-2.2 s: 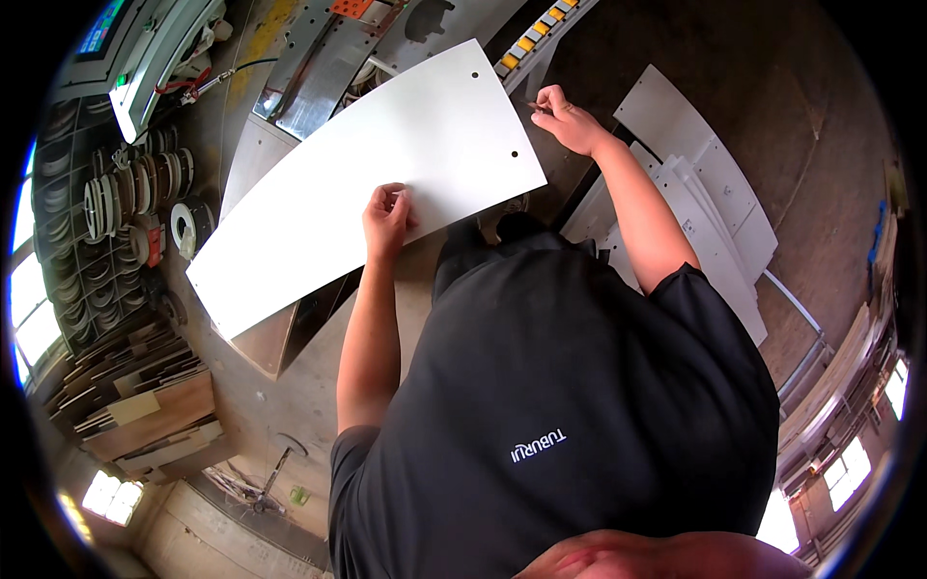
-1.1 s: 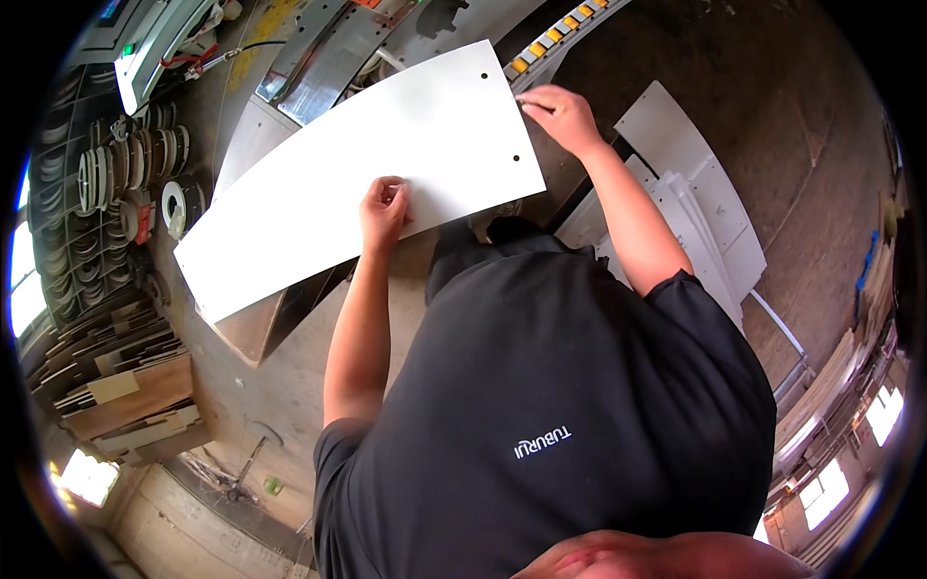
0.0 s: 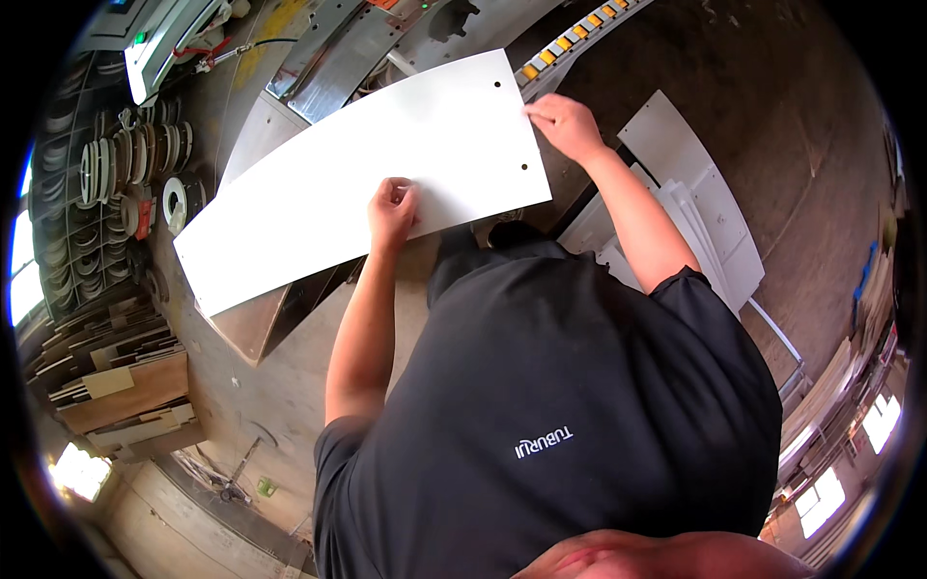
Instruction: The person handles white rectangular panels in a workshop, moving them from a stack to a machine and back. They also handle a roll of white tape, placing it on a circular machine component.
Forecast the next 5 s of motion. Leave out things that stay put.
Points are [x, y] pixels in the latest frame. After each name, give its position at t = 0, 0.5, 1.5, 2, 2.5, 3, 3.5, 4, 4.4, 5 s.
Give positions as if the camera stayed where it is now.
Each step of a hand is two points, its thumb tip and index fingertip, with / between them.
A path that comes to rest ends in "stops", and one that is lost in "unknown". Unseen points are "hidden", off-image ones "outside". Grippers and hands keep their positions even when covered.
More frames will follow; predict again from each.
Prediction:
wide white panel with corner holes: [365, 174] [363, 174] [363, 172] [363, 173] [360, 179] [355, 179] [355, 179] [355, 179] [336, 188] [329, 161]
black utility knife: [542, 117] [540, 120] [545, 118] [543, 120] [561, 187] [467, 214] [212, 9] outside outside outside
left hand: [416, 188]/[413, 187] [416, 189]/[412, 189] [413, 190]/[409, 190] [412, 191]/[409, 190] [437, 202]/[433, 192] [464, 231]/[478, 229] [220, 21]/[216, 2] outside [219, 123]/[206, 109] [234, 313]/[233, 326]
right hand: [537, 121]/[527, 114] [538, 124]/[528, 119] [539, 125]/[531, 116] [538, 124]/[528, 117] [559, 192]/[554, 187] [561, 141]/[557, 135] [564, 290]/[564, 293] [506, 341]/[511, 336] [487, 224]/[484, 240] [479, 106]/[490, 126]

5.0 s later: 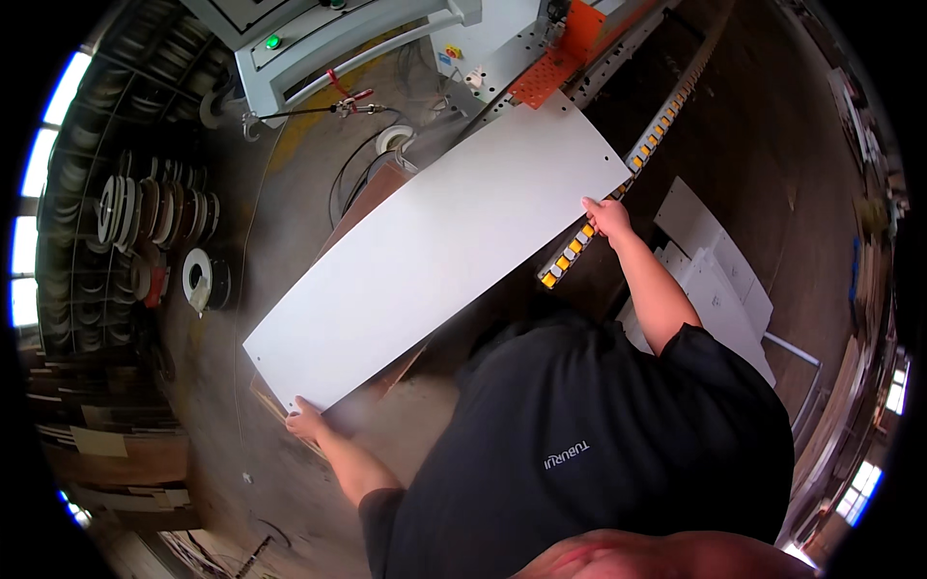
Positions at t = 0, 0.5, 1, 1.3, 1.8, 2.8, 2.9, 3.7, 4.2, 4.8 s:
wide white panel with corner holes: [442, 243] [444, 263] [464, 236] [480, 218] [501, 196] [534, 135] [542, 130] [659, 40] stops
narrow white drilled panel with label: [686, 441] [686, 441] [686, 441] [686, 441] [686, 441] [686, 441] [686, 441] [676, 450] [676, 447] [698, 456]
left hand: [297, 400]/[291, 415] [341, 446]/[345, 456] [364, 433]/[352, 438] [386, 414]/[358, 414] [425, 387]/[394, 366] [489, 286]/[464, 248] [491, 279]/[465, 242] [518, 374]/[519, 358] [547, 378]/[549, 365] [607, 363]/[604, 361]
right hand: [584, 200]/[591, 217] [541, 221]/[542, 241] [563, 192]/[563, 216] [581, 163]/[583, 190] [606, 130]/[607, 153] [585, 416]/[580, 424] [581, 417]/[576, 425] [602, 420]/[584, 428] [595, 444]/[587, 434] [630, 437]/[619, 430]

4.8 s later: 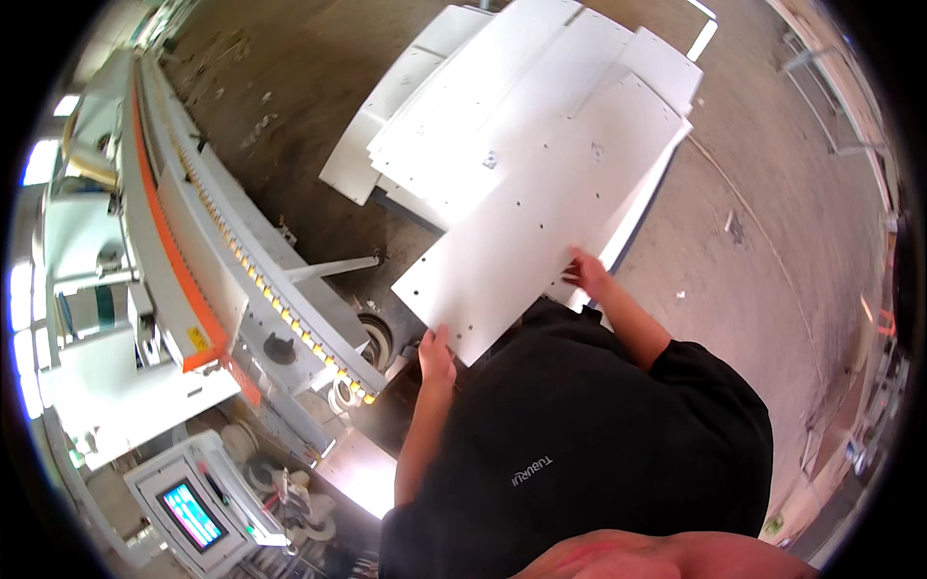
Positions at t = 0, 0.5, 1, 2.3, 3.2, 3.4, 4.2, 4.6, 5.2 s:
narrow white drilled panel with label: [553, 210] [468, 308] [381, 410] [347, 458] [321, 435] [308, 418] [284, 398] [285, 387] [243, 337]
left hand: [443, 325]/[447, 321] [387, 434]/[403, 431] [459, 513]/[467, 508] [504, 515]/[506, 514] [479, 499]/[483, 501] [466, 486]/[462, 494] [399, 441]/[381, 447] [367, 421]/[352, 424] [471, 431]/[471, 421]
right hand: [572, 248]/[564, 259] [567, 222]/[559, 232] [397, 318]/[409, 320] [328, 388]/[342, 377] [302, 364]/[317, 354] [289, 346]/[303, 337] [468, 295]/[484, 296] [562, 311]/[571, 312] [566, 284]/[568, 290]

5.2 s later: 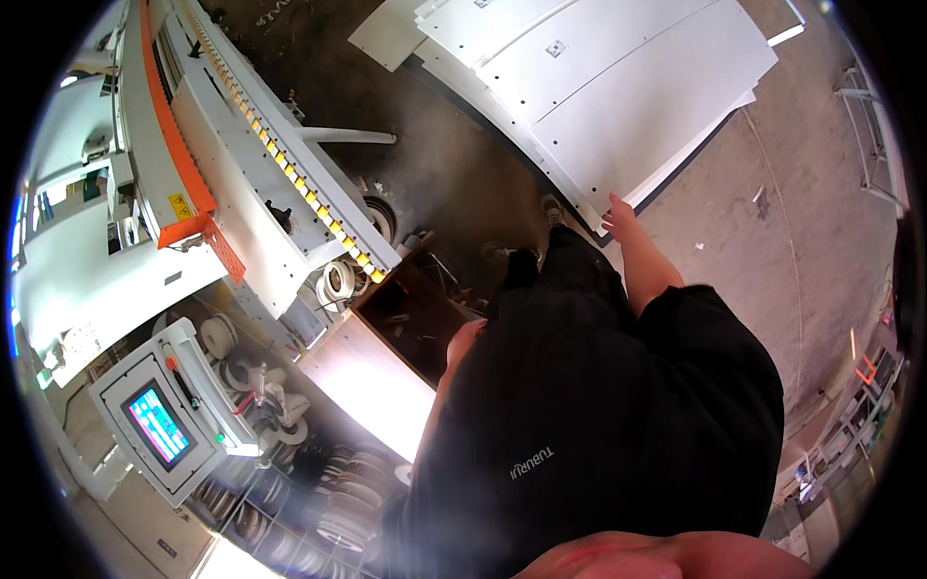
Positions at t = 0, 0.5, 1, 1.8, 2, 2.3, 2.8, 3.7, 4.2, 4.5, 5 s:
wide white panel with corner holes: [652, 109] [655, 103] [662, 117] [645, 125] [626, 131] [580, 166] [454, 220] [366, 367] [335, 352] [324, 335] [319, 327]
left hand: [487, 335]/[487, 323] [495, 268]/[495, 264] [519, 132]/[511, 127] [502, 222]/[505, 219] [445, 259]/[459, 254] [417, 316]/[437, 310] [465, 406]/[472, 391] [545, 428]/[546, 430] [522, 440]/[535, 436] [506, 434]/[515, 435] [497, 425]/[500, 435]
right hand: [610, 193]/[608, 201] [624, 189]/[604, 197] [612, 215]/[593, 222] [654, 169]/[641, 175] [674, 154]/[660, 157] [659, 156]/[644, 160] [529, 114]/[524, 128] [378, 291]/[398, 280] [349, 275]/[367, 269] stops

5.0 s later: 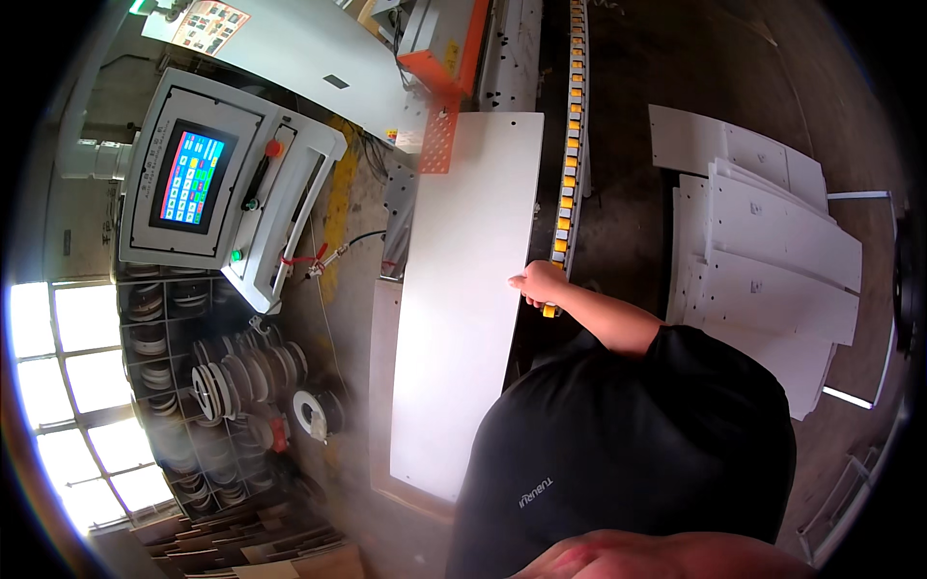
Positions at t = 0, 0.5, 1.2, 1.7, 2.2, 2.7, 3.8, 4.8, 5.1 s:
wide white panel with corner holes: [461, 297] [441, 248] [455, 218] [453, 217] [436, 226] [592, 42] stops
left hand: [465, 471]/[455, 477] [482, 467]/[458, 473] [497, 417]/[462, 413] [512, 365]/[471, 358] [526, 303]/[483, 290] [511, 284]/[505, 268] [503, 280]/[498, 275] [512, 283]/[508, 281] [511, 283]/[506, 282]
right hand: [511, 281]/[530, 294] [520, 221]/[536, 237] [530, 155]/[545, 168] [518, 237]/[534, 251] [548, 290]/[562, 299] [661, 397]/[662, 403] [688, 396]/[685, 394] [690, 391]/[683, 393] [686, 375]/[681, 381]

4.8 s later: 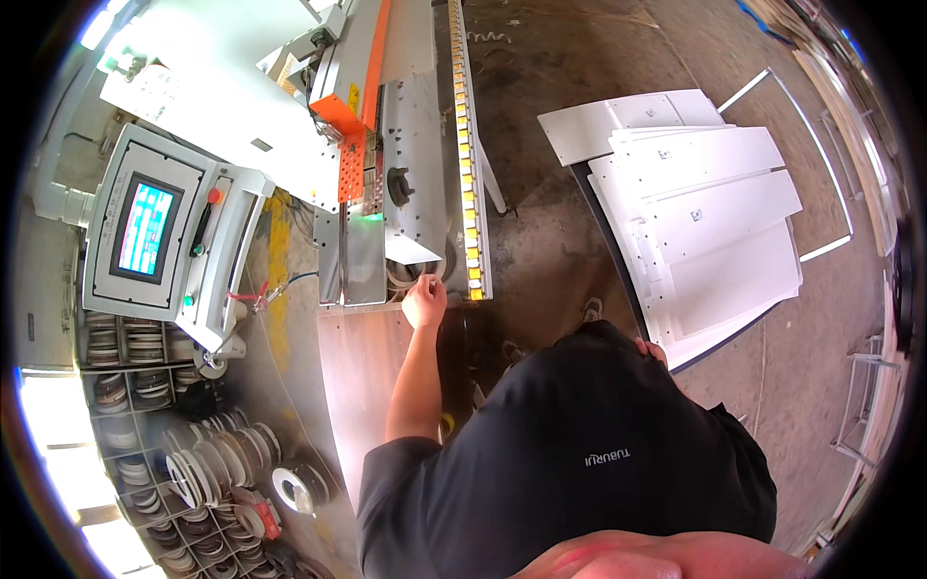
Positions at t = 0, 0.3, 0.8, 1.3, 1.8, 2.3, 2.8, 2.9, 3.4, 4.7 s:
left hand: [438, 282]/[434, 281] [437, 282]/[433, 283] [485, 250]/[482, 251] [488, 253]/[486, 253] [492, 254]/[491, 253] [493, 253]/[490, 253] [490, 253]/[487, 253] [489, 254]/[486, 254] [487, 257]/[485, 258] [593, 124]/[588, 124]
right hand: [647, 344]/[642, 350] [638, 332]/[636, 341] [637, 275]/[635, 283] [622, 269]/[623, 278] [625, 291]/[627, 301] [615, 283]/[617, 291] [609, 259]/[613, 268] [609, 261]/[611, 271] [615, 262]/[617, 275] [645, 251]/[641, 263]

